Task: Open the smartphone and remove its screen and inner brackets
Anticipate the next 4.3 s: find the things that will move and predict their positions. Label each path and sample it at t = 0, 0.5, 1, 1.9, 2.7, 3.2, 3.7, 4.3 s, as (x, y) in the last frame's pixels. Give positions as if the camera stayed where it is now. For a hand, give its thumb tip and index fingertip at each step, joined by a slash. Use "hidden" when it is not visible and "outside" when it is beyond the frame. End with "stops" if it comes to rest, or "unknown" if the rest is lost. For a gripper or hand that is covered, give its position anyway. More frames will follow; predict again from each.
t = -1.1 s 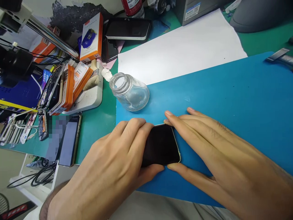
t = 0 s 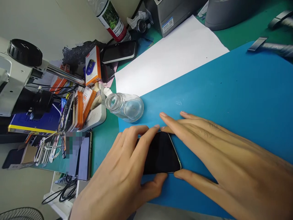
black-screened smartphone with silver edge: (157, 153) (156, 153) (156, 153) (153, 153) (168, 183) (142, 176) (158, 167) (135, 169)
left hand: (154, 165)/(159, 131) (153, 166)/(159, 134) (153, 166)/(159, 136) (151, 165)/(159, 135) (164, 174)/(199, 164) (156, 194)/(125, 155) (150, 185)/(153, 151) (145, 196)/(118, 146)
right hand: (180, 157)/(163, 119) (180, 162)/(165, 124) (161, 154)/(153, 120) (180, 159)/(163, 126) (206, 202)/(192, 160) (180, 204)/(186, 212) unknown

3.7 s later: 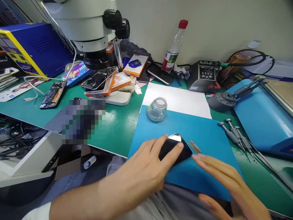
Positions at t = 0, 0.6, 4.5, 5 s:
black-screened smartphone with silver edge: (171, 152) (155, 148) (147, 149) (150, 151)
left hand: (152, 164)/(177, 141) (149, 168)/(146, 130) (144, 154)/(139, 137) (144, 160)/(138, 140)

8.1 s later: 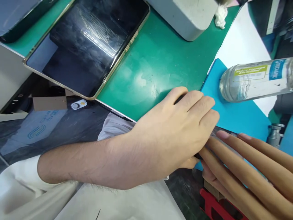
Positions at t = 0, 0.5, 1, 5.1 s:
black-screened smartphone with silver edge: (222, 144) (222, 141) (220, 147) (228, 149)
left hand: (195, 149)/(198, 122) (199, 147)/(196, 123) (193, 147)/(198, 125) (203, 148)/(199, 123)

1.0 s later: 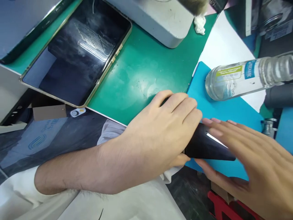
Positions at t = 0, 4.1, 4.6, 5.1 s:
black-screened smartphone with silver edge: (209, 144) (216, 146) (218, 143) (219, 147)
left hand: (186, 146)/(188, 124) (195, 146)/(189, 122) (198, 145)/(193, 125) (191, 148)/(189, 122)

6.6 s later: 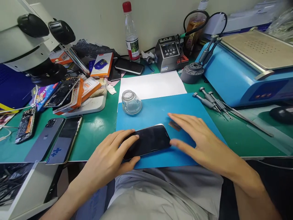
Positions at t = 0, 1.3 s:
black-screened smartphone with silver edge: (146, 141) (140, 138)
left hand: (135, 151)/(138, 137) (142, 147)/(143, 125)
right hand: (170, 142)/(167, 116) (186, 151)/(187, 137)

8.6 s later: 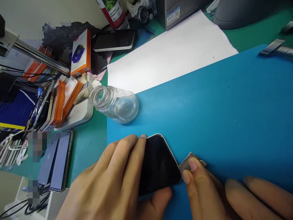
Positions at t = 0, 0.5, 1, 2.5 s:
black-screened smartphone with silver edge: (152, 166) (150, 169) (155, 183) (153, 192)
left hand: (157, 173)/(146, 138) (166, 190)/(144, 140) (153, 190)/(157, 160) (162, 212)/(156, 160)

